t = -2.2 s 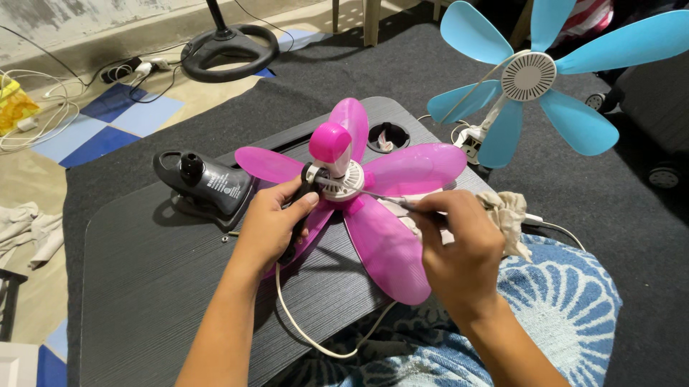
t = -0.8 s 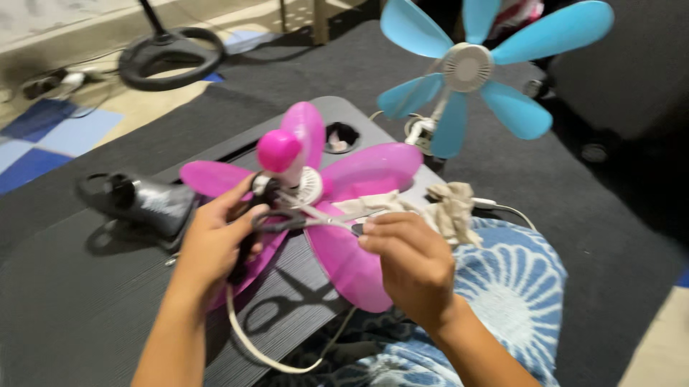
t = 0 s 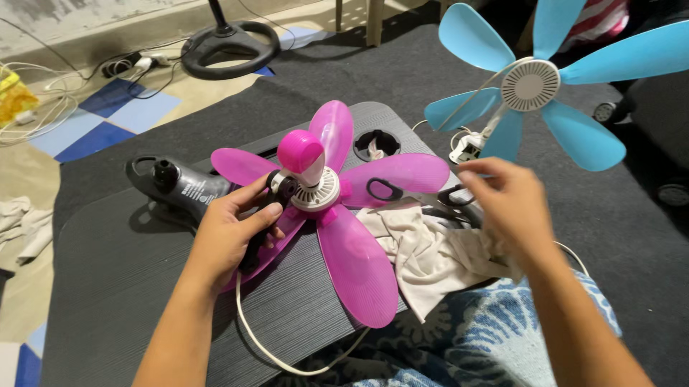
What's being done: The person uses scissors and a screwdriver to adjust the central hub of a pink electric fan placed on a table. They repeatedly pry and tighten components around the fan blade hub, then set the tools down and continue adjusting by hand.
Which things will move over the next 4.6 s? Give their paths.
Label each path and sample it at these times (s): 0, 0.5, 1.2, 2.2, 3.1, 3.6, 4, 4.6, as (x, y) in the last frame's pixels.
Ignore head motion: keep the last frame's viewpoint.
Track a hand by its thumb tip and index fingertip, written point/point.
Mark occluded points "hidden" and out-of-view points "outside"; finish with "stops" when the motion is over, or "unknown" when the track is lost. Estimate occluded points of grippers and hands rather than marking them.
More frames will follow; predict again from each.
pink electric fan: (313, 189) (291, 194) (314, 182) (316, 188) (313, 192) stops
black-handled scissors: (422, 198) (413, 211) stops
orange and black screwdriver: hidden hidden hidden (497, 130) (439, 270) (435, 270) (433, 283) (434, 283)
left hand: (278, 210)/(278, 174) (247, 223)/(246, 187) (279, 207)/(279, 175) (283, 212)/(284, 176) (285, 210)/(286, 173) (284, 211)/(286, 174) stops
right hand: (467, 182)/(466, 171) (470, 210)/(470, 208) (450, 213)/(459, 204) (503, 159)/(491, 149) (465, 310)/(450, 266) (463, 301)/(443, 265) (447, 321)/(426, 273) (479, 288)/(429, 292)

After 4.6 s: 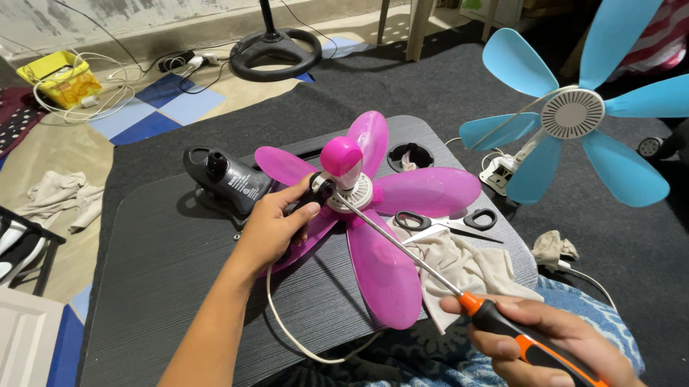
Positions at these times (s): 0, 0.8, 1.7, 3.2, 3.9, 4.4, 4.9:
orange and black screwdriver: (462, 297) (436, 305) (425, 317) (427, 316) (425, 316) (432, 297) (428, 296)
left hand: (318, 211)/(321, 173) (323, 218)/(317, 172) (323, 218)/(318, 175) (322, 219)/(316, 173) (321, 219)/(317, 171) (317, 212)/(315, 159) (337, 205)/(317, 162)
right hand: (510, 307)/(455, 304) (485, 317)/(449, 316) (437, 357)/(431, 308) (445, 355)/(432, 322) (464, 328)/(419, 315) (467, 317)/(431, 303) (455, 321)/(411, 295)

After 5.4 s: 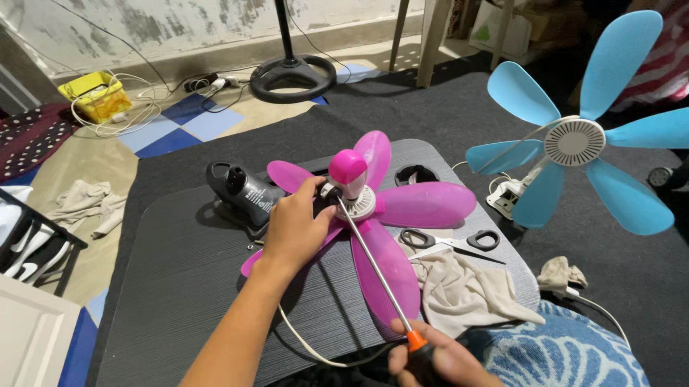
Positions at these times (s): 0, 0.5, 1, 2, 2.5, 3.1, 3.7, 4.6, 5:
pink electric fan: (354, 201) (353, 204) (355, 195) (346, 160) stops
orange and black screwdriver: (410, 331) (411, 337) (440, 302) (429, 223) (423, 227) (414, 232) (411, 231) (402, 247) (402, 233)
left hand: (334, 209)/(323, 181) (335, 211)/(326, 188) (342, 203)/(334, 182) (334, 165)/(322, 139) (333, 168)/(325, 147) (335, 168)/(326, 147) (337, 169)/(327, 148) (336, 171)/(325, 145) (334, 172)/(321, 143)
right hand: (438, 351)/(397, 327) (424, 357)/(399, 330) (474, 317)/(425, 303) (418, 226)/(418, 224) (414, 221)/(412, 226) (405, 223)/(389, 227) (410, 234)/(395, 227) (397, 229)/(375, 226) (399, 215)/(380, 205)

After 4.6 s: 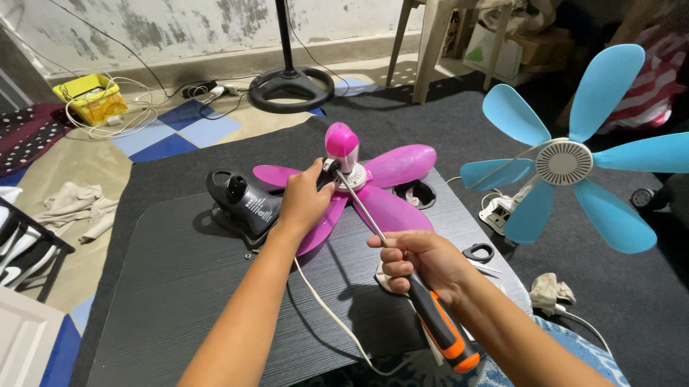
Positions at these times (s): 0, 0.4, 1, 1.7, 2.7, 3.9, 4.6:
orange and black screwdriver: (398, 261) (399, 248) (396, 264) (395, 240) (403, 250) (406, 211) (448, 260)
right hand: (394, 243)/(372, 240) (396, 230)/(377, 219) (385, 250)/(371, 252) (402, 252)/(392, 232) (381, 220)/(362, 219) (390, 207)/(395, 212) (423, 207)/(411, 219)

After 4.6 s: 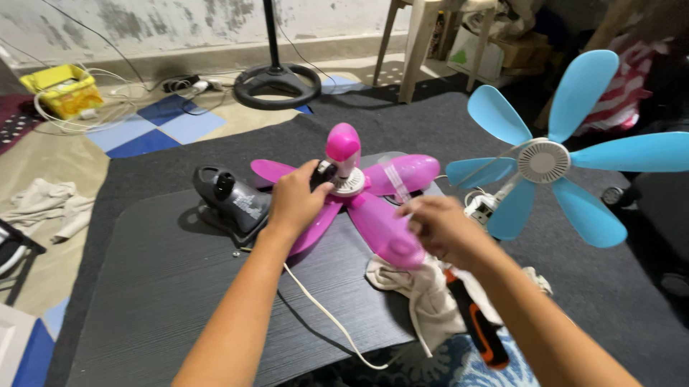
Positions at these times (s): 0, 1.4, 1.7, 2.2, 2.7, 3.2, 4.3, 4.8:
black-handled scissors: hidden (445, 255) (473, 238) (361, 187) (353, 187) (350, 187) (355, 200) (353, 188)
orange and black screwdriver: (439, 258) (405, 278) stops
right hand: (414, 207)/(402, 218) (449, 269)/(452, 255) (491, 244)/(497, 237) (376, 205)/(376, 191) (367, 206)/(368, 194) (363, 209)/(363, 195) (358, 209)/(361, 201) (383, 196)/(364, 190)

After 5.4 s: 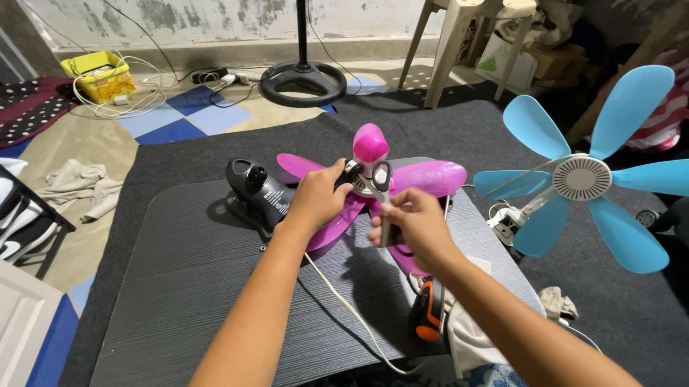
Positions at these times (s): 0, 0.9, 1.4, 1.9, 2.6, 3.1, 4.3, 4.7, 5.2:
black-handled scissors: (384, 200) (380, 202) (385, 201) (395, 185) (385, 193) (389, 185) (387, 189) (385, 201) (379, 213)
left hand: (351, 186)/(346, 162) (360, 189)/(368, 175) (363, 183)/(366, 175) (341, 186)/(358, 161) (347, 180)/(356, 173) (355, 185)/(343, 161) (357, 183)/(351, 168) stops
right hand: (390, 207)/(389, 207) (385, 194)/(375, 200) (377, 216)/(381, 192) (400, 179)/(395, 184) (394, 192)/(387, 196) (388, 185)/(386, 189) (387, 194)/(398, 188) (380, 213)/(387, 201) (396, 218)/(378, 206)

